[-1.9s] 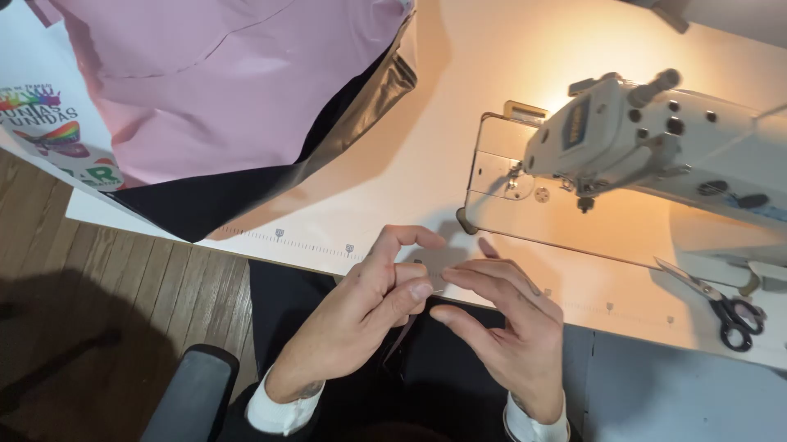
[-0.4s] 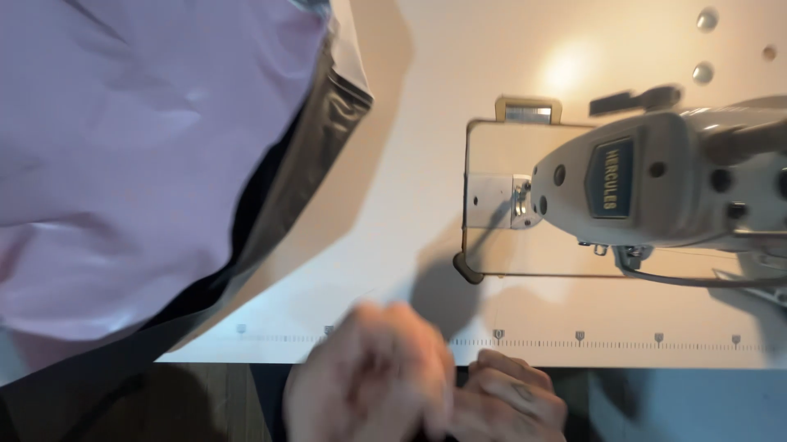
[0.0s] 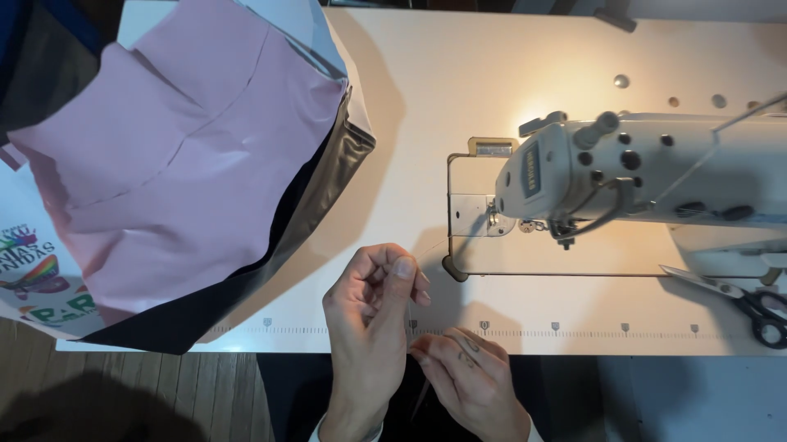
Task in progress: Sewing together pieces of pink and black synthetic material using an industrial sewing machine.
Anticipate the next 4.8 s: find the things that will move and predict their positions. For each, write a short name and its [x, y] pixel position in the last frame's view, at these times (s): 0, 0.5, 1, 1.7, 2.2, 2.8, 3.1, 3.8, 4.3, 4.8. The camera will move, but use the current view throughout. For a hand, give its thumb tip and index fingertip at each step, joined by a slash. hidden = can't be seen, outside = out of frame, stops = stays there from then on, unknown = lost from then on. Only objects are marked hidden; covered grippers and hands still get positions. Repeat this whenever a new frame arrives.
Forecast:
left hand: [408, 259]/[417, 270] [451, 237]/[447, 241] [489, 193]/[487, 195] [471, 188]/[474, 187] [469, 183]/[474, 183] [477, 185]/[474, 182] [476, 187]/[473, 185] [469, 188]/[472, 179] [478, 188]/[483, 191] [498, 199]/[498, 201]
right hand: [421, 354]/[425, 347] [432, 338]/[445, 317] [530, 237]/[528, 226] [523, 235]/[534, 209] [527, 231]/[536, 201] [526, 229]/[539, 198] [526, 232]/[539, 202] [544, 224]/[565, 194] [557, 240]/[558, 233] [529, 237]/[530, 229]

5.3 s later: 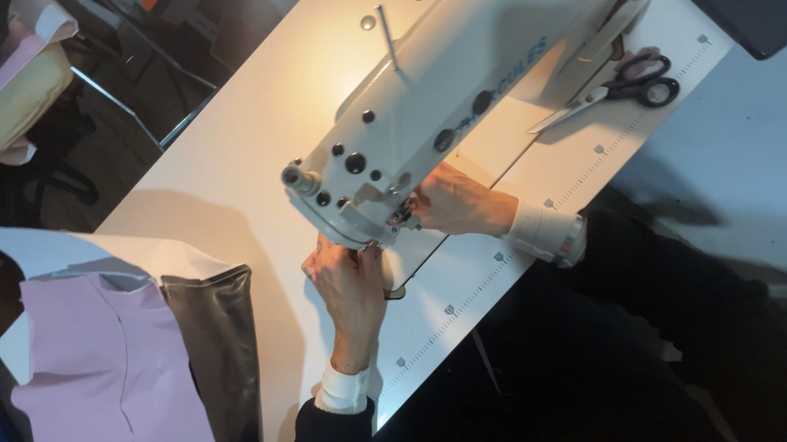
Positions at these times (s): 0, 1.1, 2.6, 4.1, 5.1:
left hand: [370, 242]/[370, 242] [365, 236]/[363, 260] [598, 411]/[582, 356] [331, 239]/[284, 214] [272, 173]/[239, 151]
right hand: [429, 203]/[415, 198] [446, 208]/[438, 204] [643, 411]/[681, 405] [468, 275]/[430, 239] [489, 245]/[455, 213]

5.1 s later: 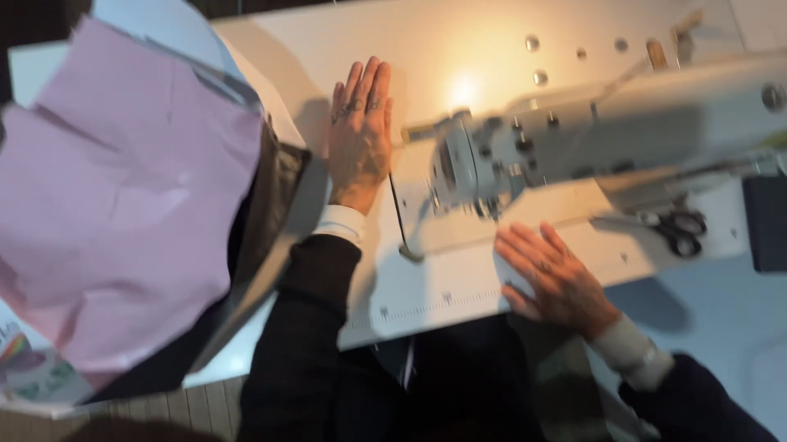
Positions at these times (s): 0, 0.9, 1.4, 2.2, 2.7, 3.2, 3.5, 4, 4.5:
pink and black synthetic fabric piece: [135, 203] [167, 168] [237, 241] outside [235, 375] [270, 343] [272, 343] [277, 341] [298, 326]
left hand: [385, 100]/[379, 63] outside/[28, 76] [241, 162]/[250, 149] unknown
right hand: [504, 286]/[499, 241] [193, 222]/[282, 225] [350, 257]/[365, 240] unknown

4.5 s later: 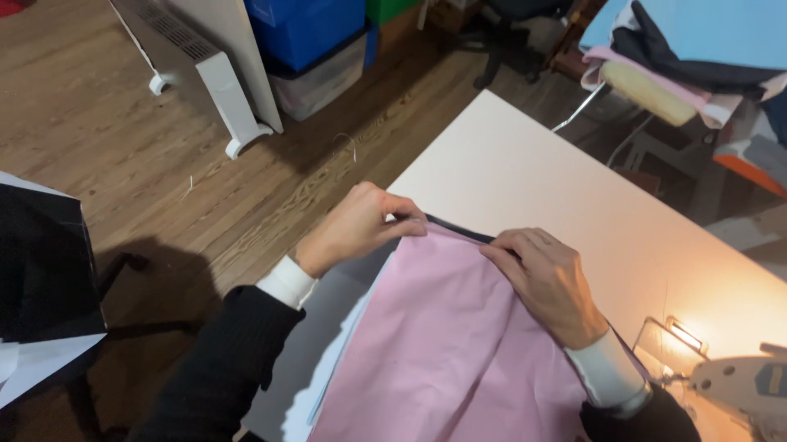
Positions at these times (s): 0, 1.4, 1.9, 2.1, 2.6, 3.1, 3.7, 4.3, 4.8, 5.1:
pink and black synthetic fabric piece: [443, 350] [425, 373] [427, 244] [418, 323] [465, 345] [505, 349] [497, 350] [485, 340] [468, 344] [491, 346]
left hand: [423, 232]/[422, 227] [404, 217]/[403, 212] [583, 157]/[581, 136] [589, 281]/[581, 266] [604, 344]/[604, 334] [607, 352]/[604, 332] [613, 325]/[611, 306] [600, 319]/[609, 311] [598, 328]/[612, 320] [606, 371]/[623, 360]
right hand: [486, 253]/[494, 248] [478, 257]/[485, 251] [544, 273]/[523, 265] [554, 368]/[536, 371] [554, 427]/[593, 398] [564, 431]/[603, 392] outside/[616, 405] [559, 429]/[598, 403] [555, 432]/[595, 402] [580, 433]/[595, 427]

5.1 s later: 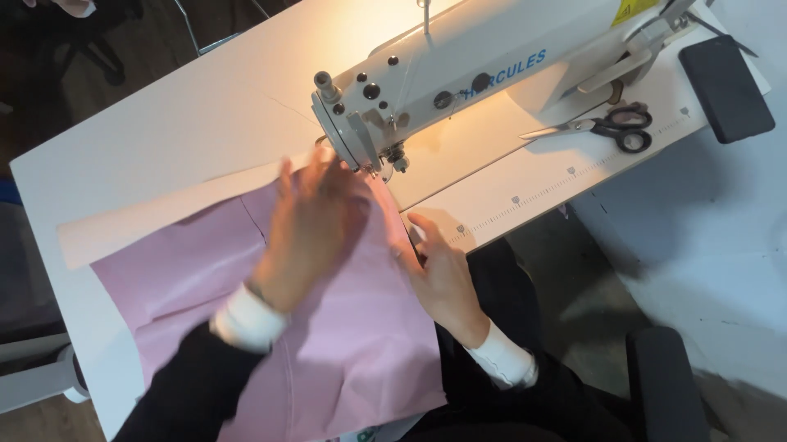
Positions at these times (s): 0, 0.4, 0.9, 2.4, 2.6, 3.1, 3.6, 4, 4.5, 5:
pink and black synthetic fabric piece: [283, 313] [268, 294] [259, 309] [245, 306] [239, 285] [243, 278] [250, 291] [266, 289] [270, 286] [254, 277]
left hand: [350, 201]/[349, 177] [394, 305]/[394, 267] [383, 400]/[373, 363] [340, 362]/[336, 346] [340, 355]/[334, 335] [358, 330]/[352, 327] [390, 336]/[377, 325] [419, 332]/[407, 323] [422, 332]/[417, 329] [372, 334]/[375, 336]
right hand: [396, 246]/[404, 222] [409, 289]/[416, 285] [419, 300]/[420, 304] [387, 293]/[367, 284] [390, 289]/[358, 274] [393, 266]/[403, 265] [401, 264]/[415, 272] [409, 261]/[418, 264] [386, 189]/[401, 204] [391, 198]/[395, 202]

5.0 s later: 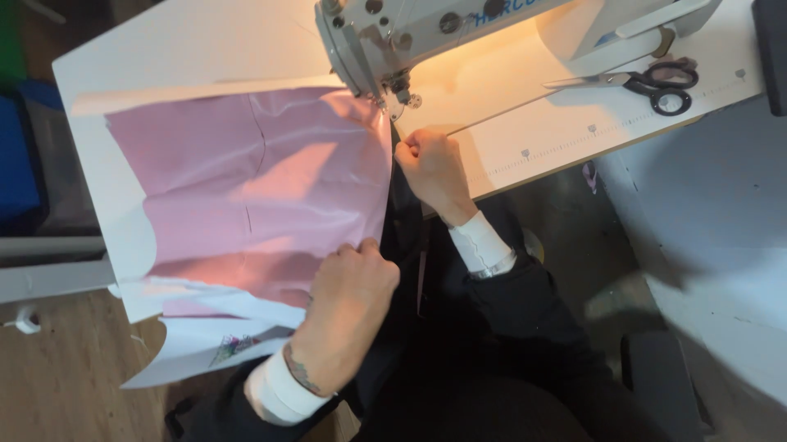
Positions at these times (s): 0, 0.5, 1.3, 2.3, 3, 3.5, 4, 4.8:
pink and black synthetic fabric piece: [252, 203] [273, 225] [272, 221] [263, 221] [258, 222] [263, 208] [264, 205] [263, 219]
left hand: [362, 276]/[365, 278] [421, 284]/[424, 286] [381, 152]/[388, 129] [382, 169]/[374, 126] [371, 155]/[372, 146] [374, 190]/[385, 182] [383, 167]/[378, 164] [374, 180]/[381, 169]
right hand: [402, 143]/[406, 149] [399, 150]/[404, 161] [394, 148]/[404, 161] [403, 205]/[407, 209] [389, 201]/[395, 210] [391, 210]/[397, 220] [382, 203]/[389, 211] [392, 212]/[394, 201]

